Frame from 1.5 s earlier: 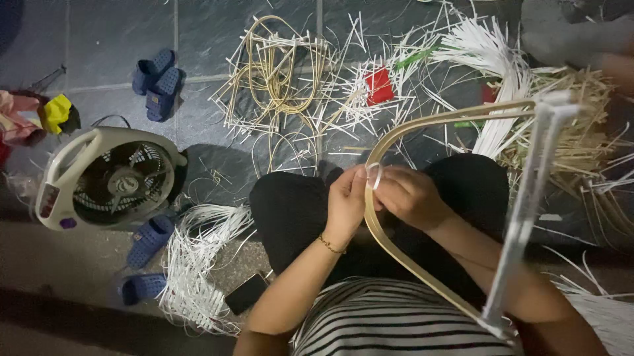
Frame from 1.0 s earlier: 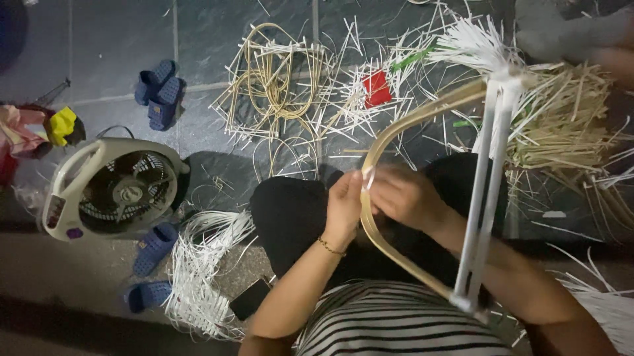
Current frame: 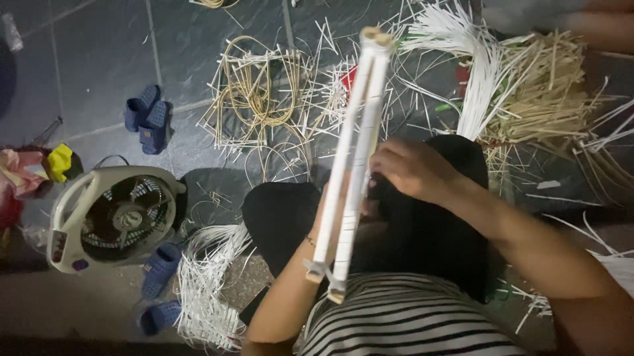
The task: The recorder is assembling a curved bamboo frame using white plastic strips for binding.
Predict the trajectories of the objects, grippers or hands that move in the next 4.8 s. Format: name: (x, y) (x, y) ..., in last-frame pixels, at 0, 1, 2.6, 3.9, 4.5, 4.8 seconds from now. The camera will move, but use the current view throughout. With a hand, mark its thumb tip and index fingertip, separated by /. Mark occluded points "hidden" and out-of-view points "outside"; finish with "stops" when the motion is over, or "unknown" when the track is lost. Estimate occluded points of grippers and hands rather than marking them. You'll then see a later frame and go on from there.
curved bamboo frame: (352, 163) (423, 164) (311, 149) (351, 199) (328, 206) (325, 205)
white plastic binding strip: (382, 182) (446, 182) (287, 172) hidden (308, 209) (305, 209)
white plastic binding strip: hidden hidden hidden (435, 157) (362, 271) (358, 267)
left hand: (345, 173)/(364, 169) (416, 188)/(420, 184) (297, 177)/(292, 172) (317, 202)/(315, 208) (329, 221)/(327, 209) (327, 216)/(327, 199)
right hand: (374, 174)/(375, 167) (502, 257)/(508, 246) (533, 250)/(525, 259) (441, 158)/(441, 154) (341, 224)/(338, 221) (340, 219)/(335, 217)

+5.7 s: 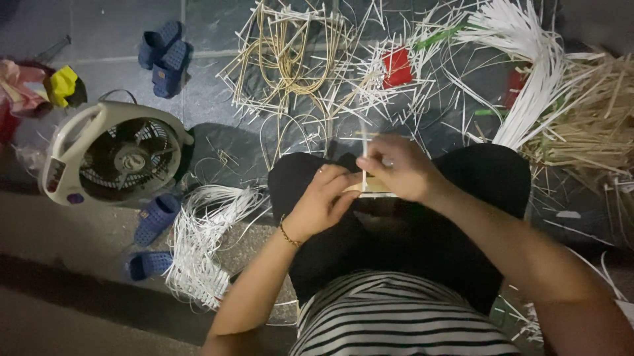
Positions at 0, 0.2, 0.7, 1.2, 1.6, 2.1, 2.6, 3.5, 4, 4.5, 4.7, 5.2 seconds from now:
curved bamboo frame: (372, 185) (376, 187) (366, 181) (357, 190) (382, 192) (380, 186) (380, 197) (382, 185) (351, 130) (377, 152) (380, 151) (385, 155)
white plastic binding strip: hidden hidden hidden hidden hidden hidden hidden hidden (331, 181) (359, 202) (363, 202) (369, 205)
white plastic binding strip: (365, 158) (346, 130) (364, 208) (378, 143) (352, 152) (375, 226) (359, 163) (366, 179) (354, 147) (373, 168) (374, 168) (378, 174)
left hand: (355, 195)/(360, 179) (358, 199)/(360, 177) (358, 192)/(362, 182) (365, 202)/(368, 187) (362, 203)/(368, 183) (361, 198)/(365, 185) (360, 207)/(367, 179) (362, 199)/(371, 174) (329, 146)/(340, 152) (357, 165)/(374, 172) (360, 167)/(376, 174) (368, 170)/(384, 175)
right hand: (361, 169)/(369, 165) (358, 169)/(369, 175) (363, 212)/(361, 206) (369, 177)/(372, 178) (363, 172)/(369, 180) (370, 228)/(366, 220) (359, 171)/(367, 179) (365, 162)/(376, 167) (456, 129)/(450, 127) (395, 178)/(385, 172) (390, 170)/(388, 166) (387, 175)/(382, 165)

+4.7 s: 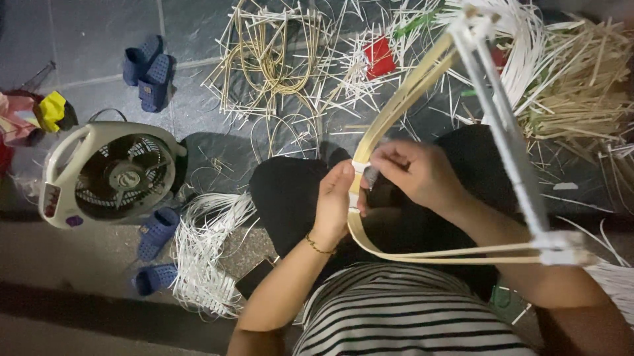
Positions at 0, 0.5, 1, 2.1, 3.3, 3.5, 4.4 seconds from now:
curved bamboo frame: (366, 148) (371, 152) (370, 145) (369, 145) (369, 145) (368, 146) (380, 152)
white plastic binding strip: (354, 201) (360, 203) (361, 199) hidden (361, 197) (361, 197) (367, 197)
left hand: (347, 166)/(364, 172) (356, 168)/(372, 172) (353, 164)/(369, 164) (351, 159)/(369, 172) (344, 158)/(368, 176) (344, 159)/(368, 177) (355, 159)/(378, 171)
right hand: (376, 167)/(375, 162) (373, 172)/(367, 163) (371, 158)/(376, 152) (367, 160)/(370, 155) (370, 167)/(368, 160) (368, 171)/(364, 166) (378, 187)/(373, 179)

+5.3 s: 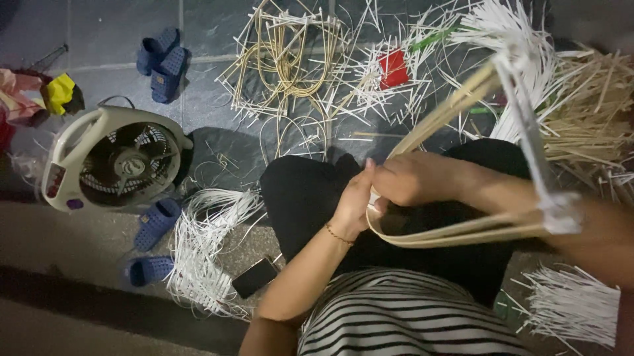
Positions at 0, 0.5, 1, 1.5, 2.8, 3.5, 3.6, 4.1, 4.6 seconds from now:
curved bamboo frame: (396, 154) (391, 159) (387, 156) (395, 167) (382, 182) (381, 173) (380, 174) (365, 172) (345, 177)
left hand: (367, 160)/(389, 174) (374, 163)/(389, 175) (371, 166)/(387, 173) (384, 175)/(388, 165) (386, 183)/(385, 174) (386, 169)/(384, 171) (383, 171)/(384, 172) (384, 168)/(389, 178) (333, 164)/(332, 165)
right hand: (385, 196)/(387, 183) (394, 189)/(391, 179) (394, 189)/(397, 179) (395, 191)/(395, 181) (396, 198)/(392, 187) (397, 190)/(405, 197) (397, 190)/(403, 195) (397, 196)/(407, 200) (398, 207)/(387, 187)

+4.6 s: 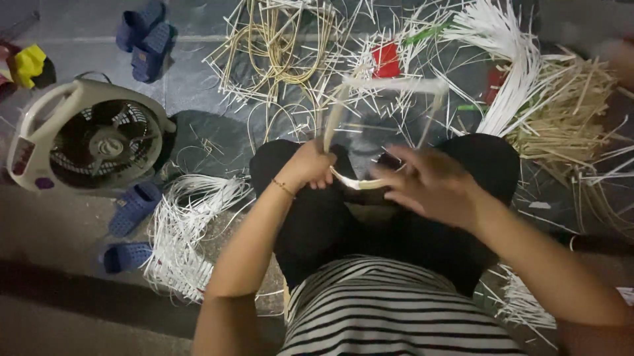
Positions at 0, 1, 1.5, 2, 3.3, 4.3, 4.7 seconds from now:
curved bamboo frame: (342, 168) (345, 174) (343, 169) (334, 172) (362, 174) (365, 179) (370, 179)
white plastic binding strip: hidden hidden hidden (557, 223) (389, 244) (354, 227) (361, 223)
left hand: (331, 155)/(329, 155) (324, 168)/(317, 177) (298, 162)/(290, 174) (285, 169)/(284, 176) (360, 183)/(364, 168) (361, 188)/(362, 183) (362, 185)/(363, 184)
right hand: (396, 199)/(386, 179) (370, 176)/(368, 164) (547, 227)/(551, 223) (534, 231)/(533, 230) (373, 194)/(370, 188) (379, 181)/(376, 184) (378, 186)/(381, 185)

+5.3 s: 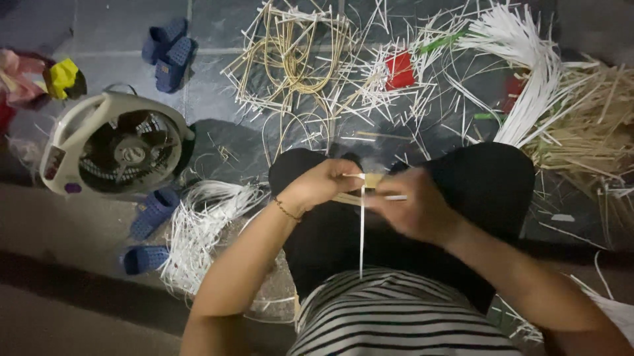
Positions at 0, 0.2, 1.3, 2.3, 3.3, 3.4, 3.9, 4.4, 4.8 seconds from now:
curved bamboo frame: (372, 181) (379, 186) (384, 200) (386, 194) (373, 149) stops
white plastic binding strip: (363, 225) (373, 241) (366, 159) (368, 166) (378, 174) (374, 172) (371, 171) (375, 170) (378, 170)
left hand: (361, 184)/(362, 185) (362, 192)/(366, 188) (366, 211)/(368, 190) (367, 206)/(372, 182) (355, 167)/(369, 166) (358, 168)/(372, 166) (361, 170)/(375, 167) stops
right hand: (377, 194)/(370, 185) (370, 222)/(363, 219) (366, 171)/(372, 183) (365, 171)/(370, 179) (390, 183)/(383, 183) (388, 171)/(384, 169) (386, 161)/(387, 157) (388, 166)/(389, 164) (393, 164)/(398, 155)

